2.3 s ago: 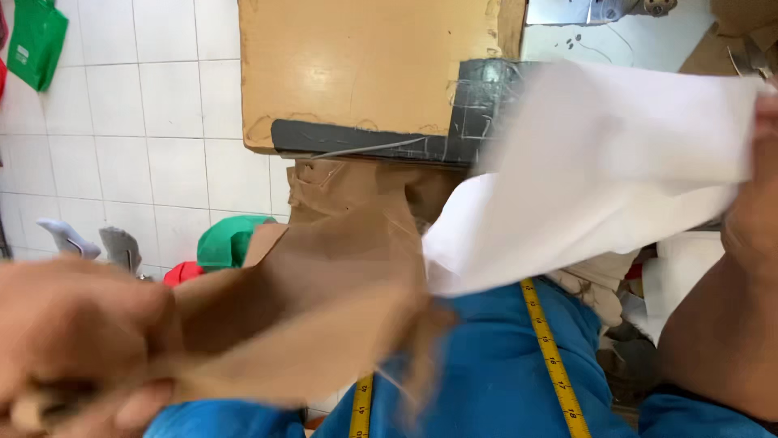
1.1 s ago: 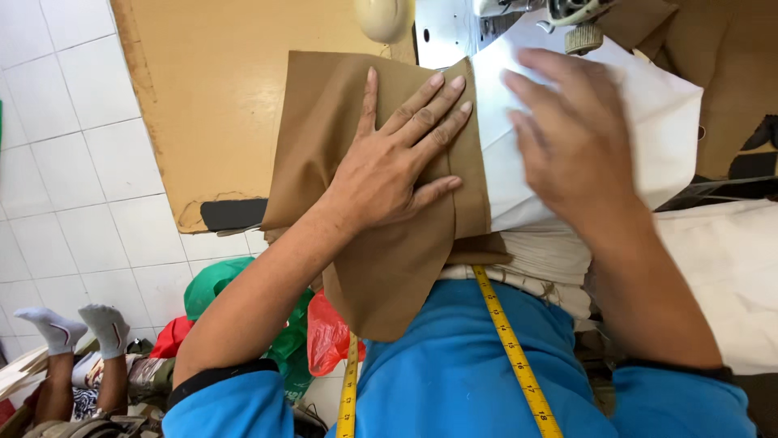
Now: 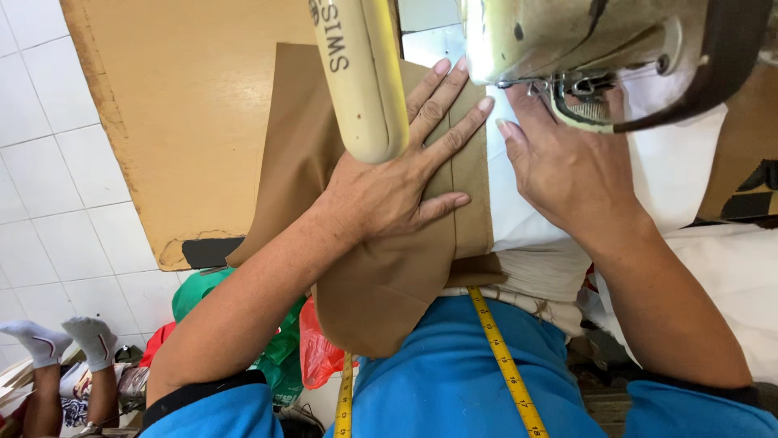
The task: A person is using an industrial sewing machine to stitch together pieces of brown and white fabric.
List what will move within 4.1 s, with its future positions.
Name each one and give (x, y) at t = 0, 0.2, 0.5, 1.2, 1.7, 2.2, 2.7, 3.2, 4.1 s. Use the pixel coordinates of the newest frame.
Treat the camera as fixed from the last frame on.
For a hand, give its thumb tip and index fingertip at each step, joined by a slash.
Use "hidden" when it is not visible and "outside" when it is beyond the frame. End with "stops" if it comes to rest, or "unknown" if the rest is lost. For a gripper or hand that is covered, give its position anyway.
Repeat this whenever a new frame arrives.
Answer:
brown fabric panel with white pocket lining: (474, 183) (474, 177) (475, 169) (471, 165) (468, 155) (465, 142) (462, 116) (452, 107) (433, 79)
left hand: (476, 199)/(489, 103) (477, 198)/(490, 100) (476, 195)/(490, 97) (466, 260)/(484, 172) (463, 202)/(484, 110) (458, 245)/(477, 158) (459, 262)/(484, 179) (454, 230)/(490, 136) (445, 202)/(473, 104)
right hand: (508, 126)/(512, 89) (507, 119)/(512, 87) (511, 111)/(518, 84) (508, 186)/(500, 144) (513, 108)/(519, 61) (520, 172)/(516, 129) (526, 163)/(522, 113) (522, 86)/(545, 73) (532, 96)/(532, 52)

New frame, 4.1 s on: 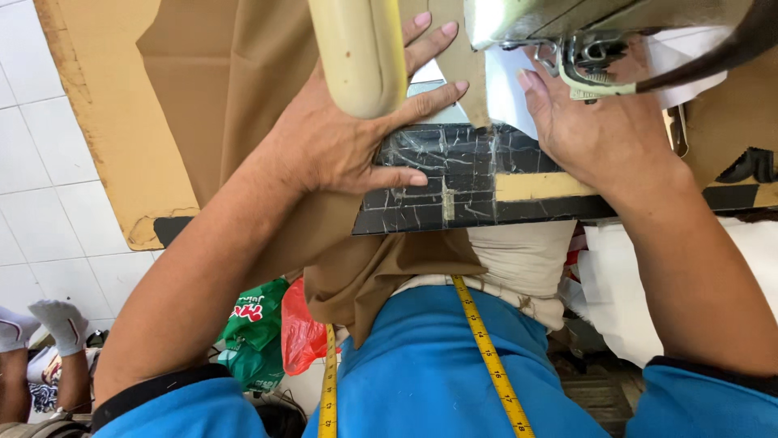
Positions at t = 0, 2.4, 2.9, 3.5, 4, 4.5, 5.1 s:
brown fabric panel with white pocket lining: (425, 55) hidden (235, 48) (222, 109) (195, 129) (184, 136) (194, 145)
metal thread snips: (676, 130) (676, 130) (676, 130) (676, 130) (652, 100) (658, 128) (415, 174)

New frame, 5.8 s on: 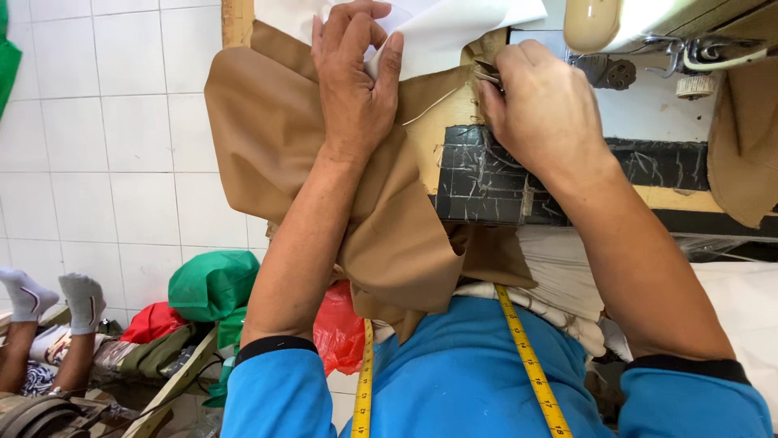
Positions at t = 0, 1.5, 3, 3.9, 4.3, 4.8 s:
brown fabric panel with white pocket lining: (334, 109) (355, 110) (329, 103) (322, 109) (346, 123) (368, 140)
metal thread snips: (492, 77) (508, 93) (522, 104) (679, 114) (698, 132) (698, 132)
left hand: (396, 34)/(385, 54) (377, 46)/outside outside (442, 5)/outside (453, 31)/outside (283, 42)/(259, 10)
right hand: (483, 84)/(508, 74) (496, 96)/(497, 59) (513, 113)/(536, 111) (649, 122)/(641, 88) (599, 133)/(606, 96) (468, 203)/(462, 177)

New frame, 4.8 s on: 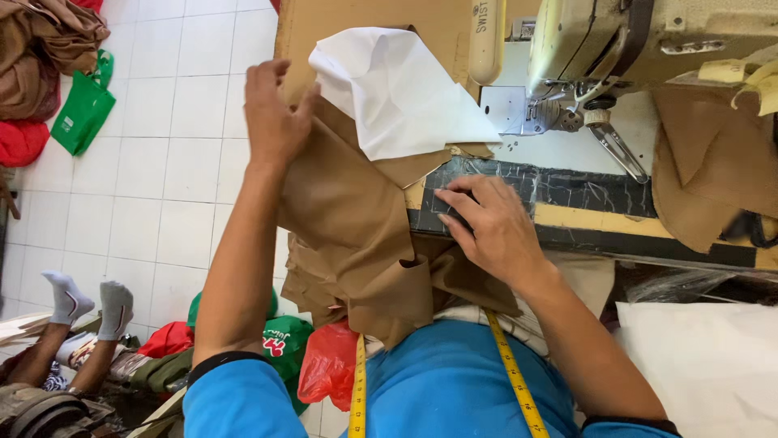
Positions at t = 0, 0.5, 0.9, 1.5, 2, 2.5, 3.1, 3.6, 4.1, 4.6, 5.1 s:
brown fabric panel with white pocket lining: (371, 164) (364, 172) (359, 175) (332, 223) (402, 205) (361, 193) (380, 213) (410, 212) (437, 220) (450, 230) (459, 229)
left hand: (312, 88)/(298, 66) (330, 121)/(309, 138) (308, 137)/(306, 152) (157, 217)/(180, 191) (271, 157)/(285, 148) (88, 194)/(73, 153) (266, 175)/(269, 168) (301, 164)/(257, 165) (328, 168)/(345, 156) (358, 192)/(381, 174) (349, 219)/(353, 203)
right hand: (445, 216)/(440, 193) (404, 238)/(407, 225) (407, 260)/(398, 234) (464, 272)/(471, 202) (500, 229)/(499, 169) (580, 218)/(503, 163) (459, 242)/(453, 202) (504, 205)/(522, 178) (533, 221)/(567, 243) (574, 231)/(568, 219) (585, 229)/(617, 219)

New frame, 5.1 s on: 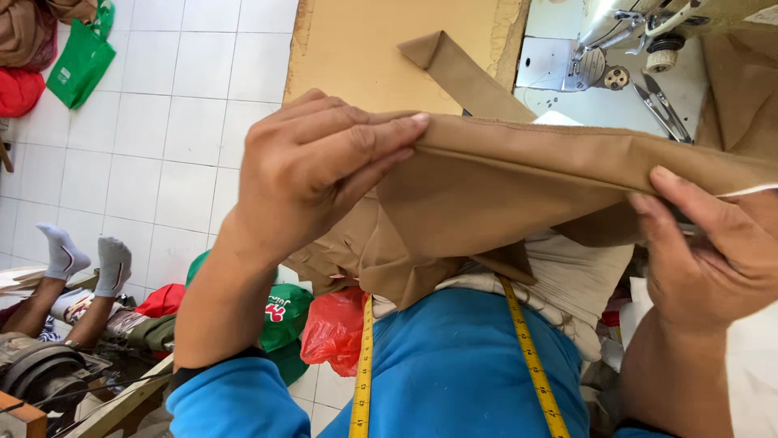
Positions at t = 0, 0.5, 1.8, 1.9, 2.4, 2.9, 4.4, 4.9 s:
brown fabric panel with white pocket lining: (511, 170) (494, 167) (286, 89) (349, 97) (377, 99) (419, 110) (427, 130) (428, 154)
narrow brown fabric strip: (468, 79) (468, 79) (468, 79) (468, 79) (584, 88) hidden hidden hidden
left hand: (408, 142)/(417, 121) (329, 177)/(330, 161) (334, 199)/(317, 192) (398, 182)/(388, 178) (435, 181)/(423, 181) (509, 180)/(499, 178) unknown
right hand: (633, 185)/(671, 173) (666, 213)/(676, 191) (405, 52)/(393, 57) (436, 74)/(426, 70) (557, 128)/(566, 131) unknown

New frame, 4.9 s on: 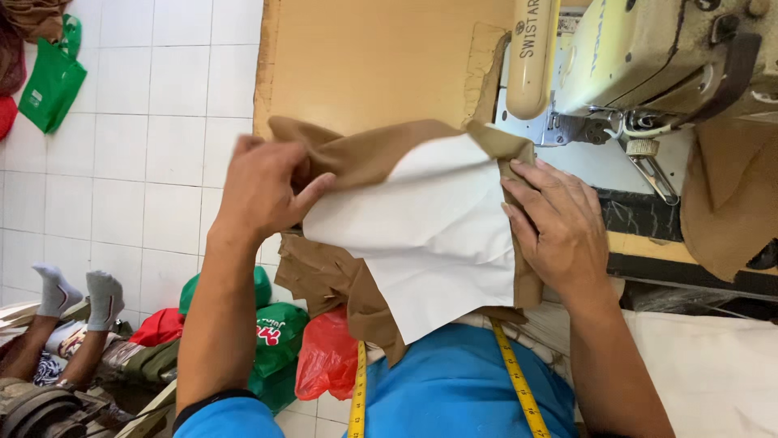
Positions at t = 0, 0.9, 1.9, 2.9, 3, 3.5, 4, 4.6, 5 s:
brown fabric panel with white pocket lining: (407, 213) (408, 212) (408, 174) (421, 181) (424, 181) (422, 170) (424, 168) (411, 170) (418, 167)
metal thread snips: (654, 174) (654, 174) (654, 174) (690, 139) (691, 170) stops
left hand: (318, 162)/(293, 172) (395, 99)/(386, 95) unknown
right hand: (504, 202)/(502, 181) (511, 207)/(505, 190) (511, 208)/(501, 190) (620, 185)/(634, 162) (602, 175)/(608, 155) (575, 159)/(575, 137) (600, 153)/(575, 128) (544, 191)/(543, 172) (543, 193)/(536, 172)

